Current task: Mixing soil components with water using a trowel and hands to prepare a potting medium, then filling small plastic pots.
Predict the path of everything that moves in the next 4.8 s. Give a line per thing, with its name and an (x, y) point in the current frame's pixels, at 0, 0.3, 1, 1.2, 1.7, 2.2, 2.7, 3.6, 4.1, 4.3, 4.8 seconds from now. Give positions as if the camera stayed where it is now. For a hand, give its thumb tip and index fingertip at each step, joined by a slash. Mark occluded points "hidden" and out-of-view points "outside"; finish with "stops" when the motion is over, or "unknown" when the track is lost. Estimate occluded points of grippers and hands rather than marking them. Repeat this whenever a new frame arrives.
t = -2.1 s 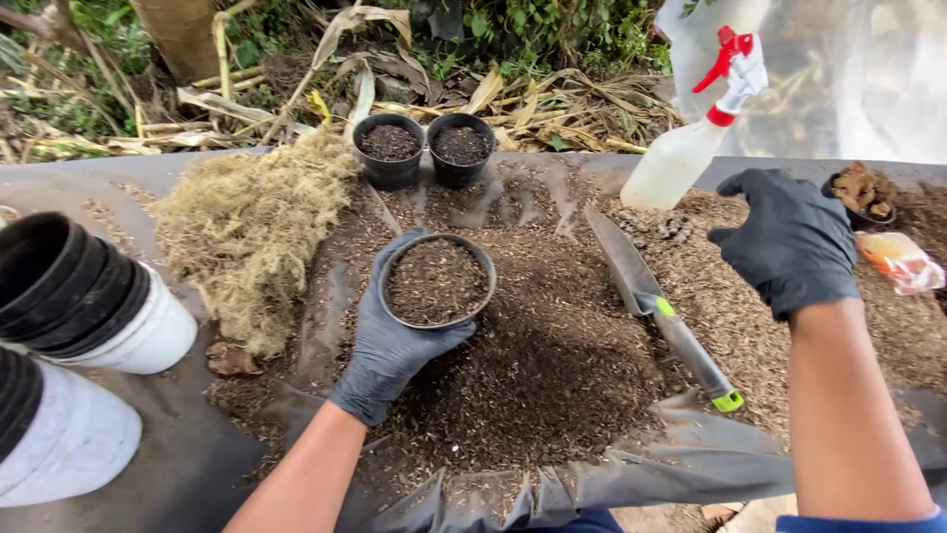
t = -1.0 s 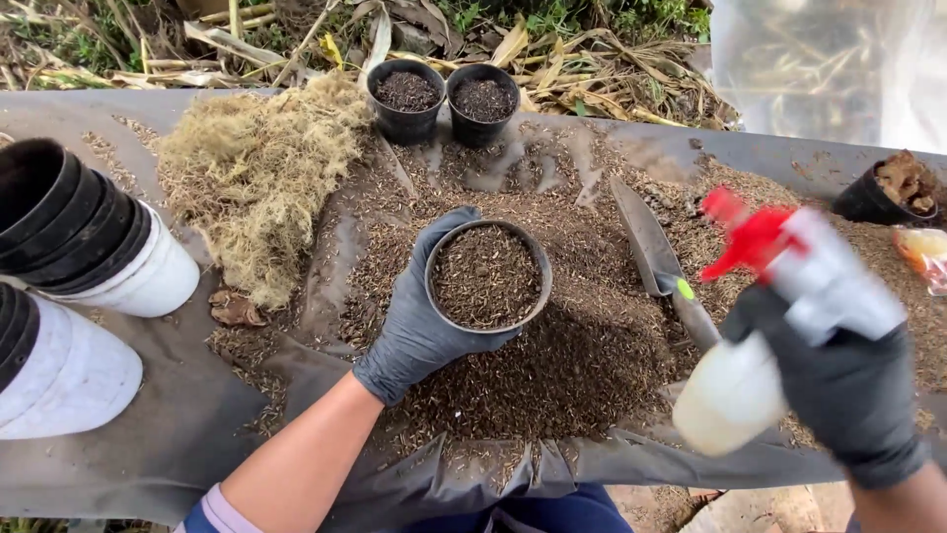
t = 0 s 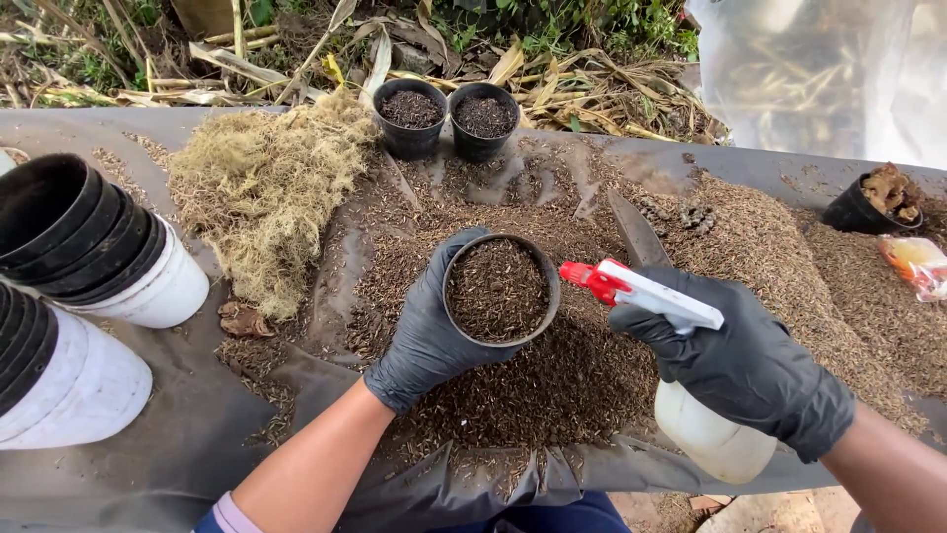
white spray bottle with red trigger: (695, 388) (694, 386) (662, 389) (649, 395) (628, 410) (663, 431) (693, 438) (705, 431) (683, 416) (683, 424) (685, 448)
right hand: (629, 317)/(613, 322) (659, 329)/(613, 318) (584, 318)/(560, 290) (574, 338)/(542, 319) (553, 380)/(533, 325) (601, 399)/(572, 348) (631, 391)/(593, 353) (623, 378)/(600, 361) (603, 357)/(582, 339) (605, 370)/(584, 329) (596, 405)/(577, 368)

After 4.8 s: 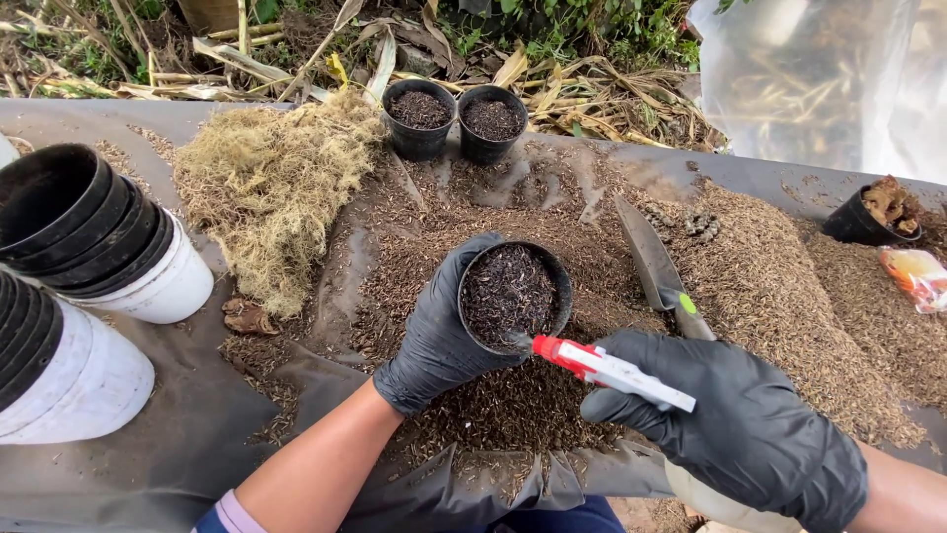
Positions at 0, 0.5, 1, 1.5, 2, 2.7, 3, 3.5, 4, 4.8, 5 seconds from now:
white spray bottle with red trigger: (695, 452) (715, 415) (721, 434) (715, 431) (681, 414) (700, 454) (719, 413) (808, 239) (723, 126) (718, 137) (718, 137)
small black pot filled with soil: (513, 299) (512, 299) (515, 298) (516, 300) (514, 300) (515, 300) (514, 299) (502, 292) (494, 293) (494, 276) (487, 264)
left hand: (538, 341)/(496, 241) (536, 335)/(491, 240) (537, 342)/(493, 240) (545, 338)/(500, 241) (542, 336)/(498, 243) (538, 339)/(498, 241) (540, 338)/(499, 242) (534, 338)/(490, 236) (518, 327)/(474, 231) (535, 313)/(471, 225) (511, 276)/(462, 214)
right hand: (605, 407)/(586, 370) (642, 349)/(620, 324) (644, 383)/(623, 340) (631, 373)/(617, 359) (584, 361)/(571, 319) (625, 417)/(604, 362) (643, 349)/(625, 309) (892, 57)/(821, 79) (785, 34)/(788, 59) (575, 244)/(595, 152) (497, 359)/(503, 184)

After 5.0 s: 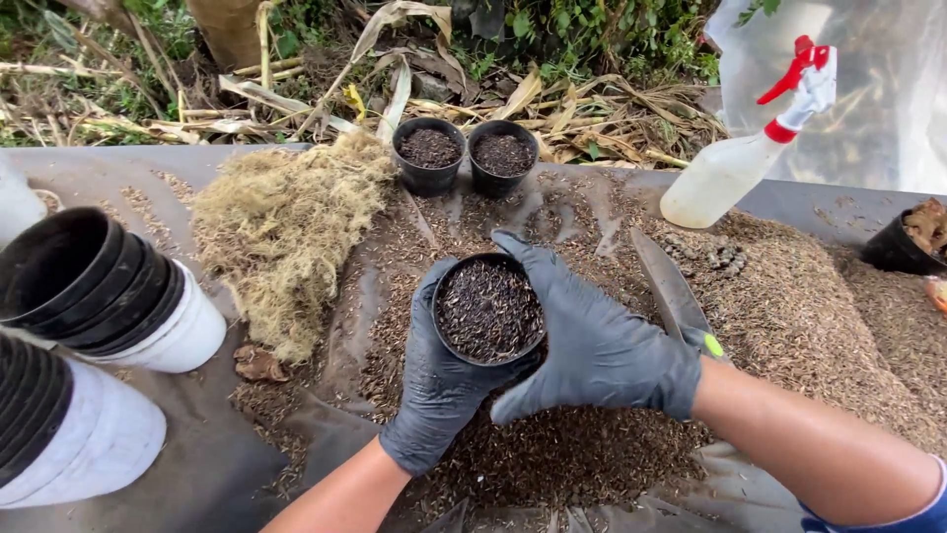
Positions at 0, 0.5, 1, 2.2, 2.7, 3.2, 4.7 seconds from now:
small black pot filled with soil: (490, 311) (573, 185) (569, 170) stops
metal trowel with green-accented handle: (698, 335) (698, 335) (698, 335) (698, 335) (702, 343) (704, 311) (628, 263)
left hand: (511, 331)/(461, 263) (496, 315)/(397, 241) (454, 298)/(394, 247) (458, 284)/(405, 240) (426, 273)/(417, 251) (440, 280)/(410, 255) (481, 234)/(468, 236)
right hand: (497, 420)/(502, 233) (544, 227)/(565, 157) (549, 187)/(574, 153) (523, 188)/(602, 113) (677, 350)/(702, 335) (693, 324)/(704, 328) (643, 298)/(646, 292)

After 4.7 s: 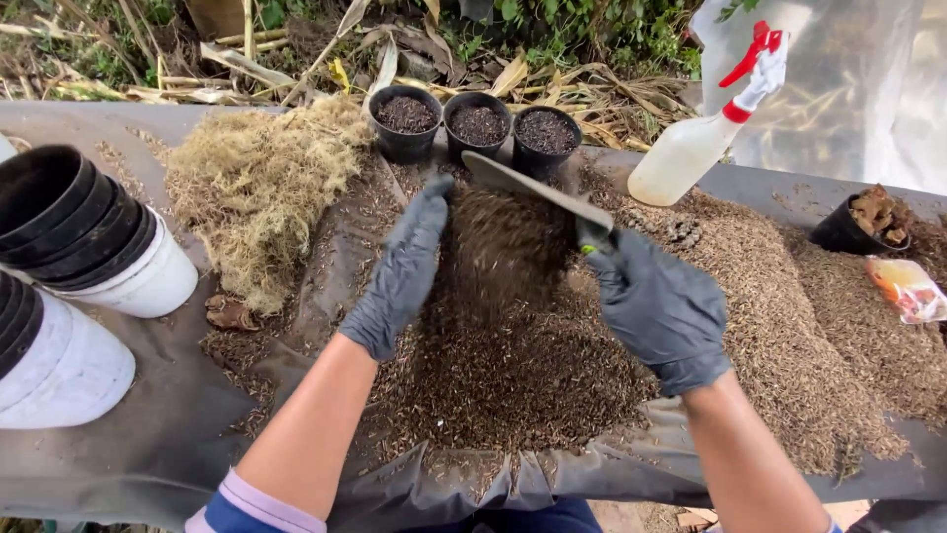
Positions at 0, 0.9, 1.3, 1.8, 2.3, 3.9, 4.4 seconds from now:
metal trowel with green-accented handle: (584, 218) (638, 453) (580, 410) (534, 320) (478, 435) (665, 362) (664, 260)
left hand: (452, 189)/(443, 198) (409, 223)/(437, 219) (400, 223)/(445, 227) (386, 228)/(419, 225) (375, 212)/(394, 207) (411, 257)/(391, 238) (422, 208)/(403, 201)
right hand: (602, 257)/(607, 256) (695, 483)/(641, 437) (594, 432)/(590, 388) (567, 347)/(559, 325) (510, 464)/(501, 436) (628, 398)/(615, 396) (621, 324)/(639, 285)

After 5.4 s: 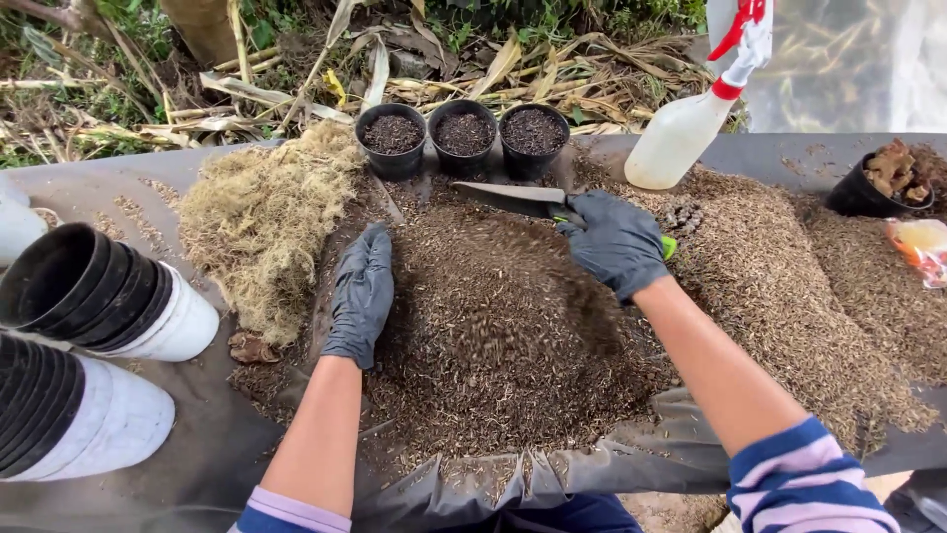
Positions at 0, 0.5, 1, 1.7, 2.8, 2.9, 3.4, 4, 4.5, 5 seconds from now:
metal trowel with green-accented handle: (559, 206) (527, 219) (628, 241) (622, 239) (617, 240) (619, 241) (619, 241) (601, 253) (545, 212) (569, 214)
left hand: (386, 250)/(386, 227) (406, 235)/(407, 217) (551, 299)/(536, 243) (518, 267)/(515, 227) (503, 251)/(459, 244) (497, 259)/(469, 228) (476, 236)/(466, 218) (448, 242)/(433, 211) (383, 191)/(391, 193) (384, 190)/(394, 192)
right hand: (560, 224)/(565, 222) (530, 245)/(533, 223) (617, 266)/(631, 250) (620, 258)/(634, 245) (615, 259)/(628, 254) (613, 259)/(631, 249) (618, 265)/(631, 255) (594, 280)/(603, 264) (550, 229)/(556, 228) (564, 244)/(575, 214)

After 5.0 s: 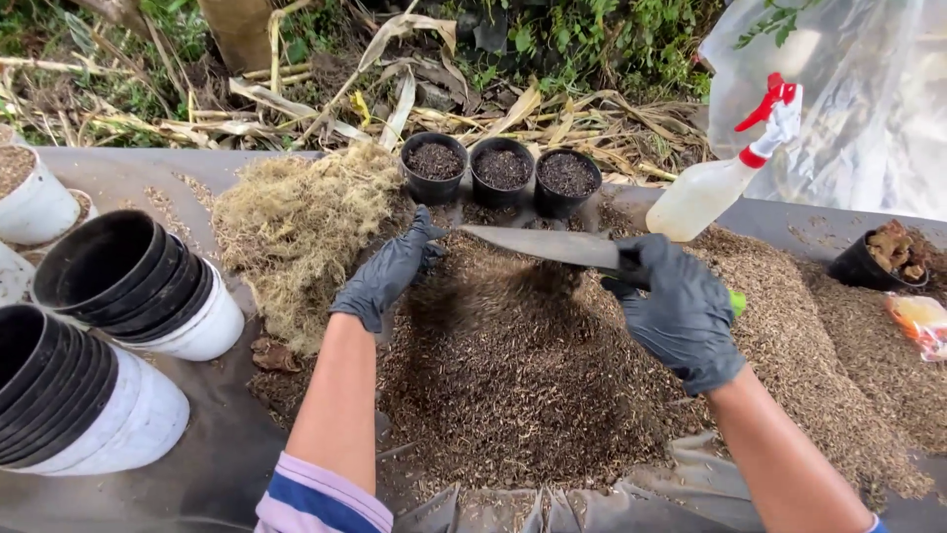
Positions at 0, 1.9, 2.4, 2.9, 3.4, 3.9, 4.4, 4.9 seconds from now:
metal trowel with green-accented handle: (610, 255) (569, 368) (537, 367) (713, 440) (639, 358) (727, 373) (665, 369) (658, 292)
left hand: (438, 210)/(440, 214) (411, 264)/(429, 241) (398, 264)/(413, 244) (396, 274)/(420, 251) (405, 285)/(407, 267) (452, 265)/(441, 256) (479, 284)/(447, 265) (592, 302)/(580, 265)
right hand: (603, 282)/(614, 255) (596, 380)/(584, 369) (544, 378)/(573, 376) (714, 423)/(699, 418) (644, 350)/(642, 336) (697, 409)/(726, 379) (648, 404)/(647, 402) (641, 338)/(657, 306)

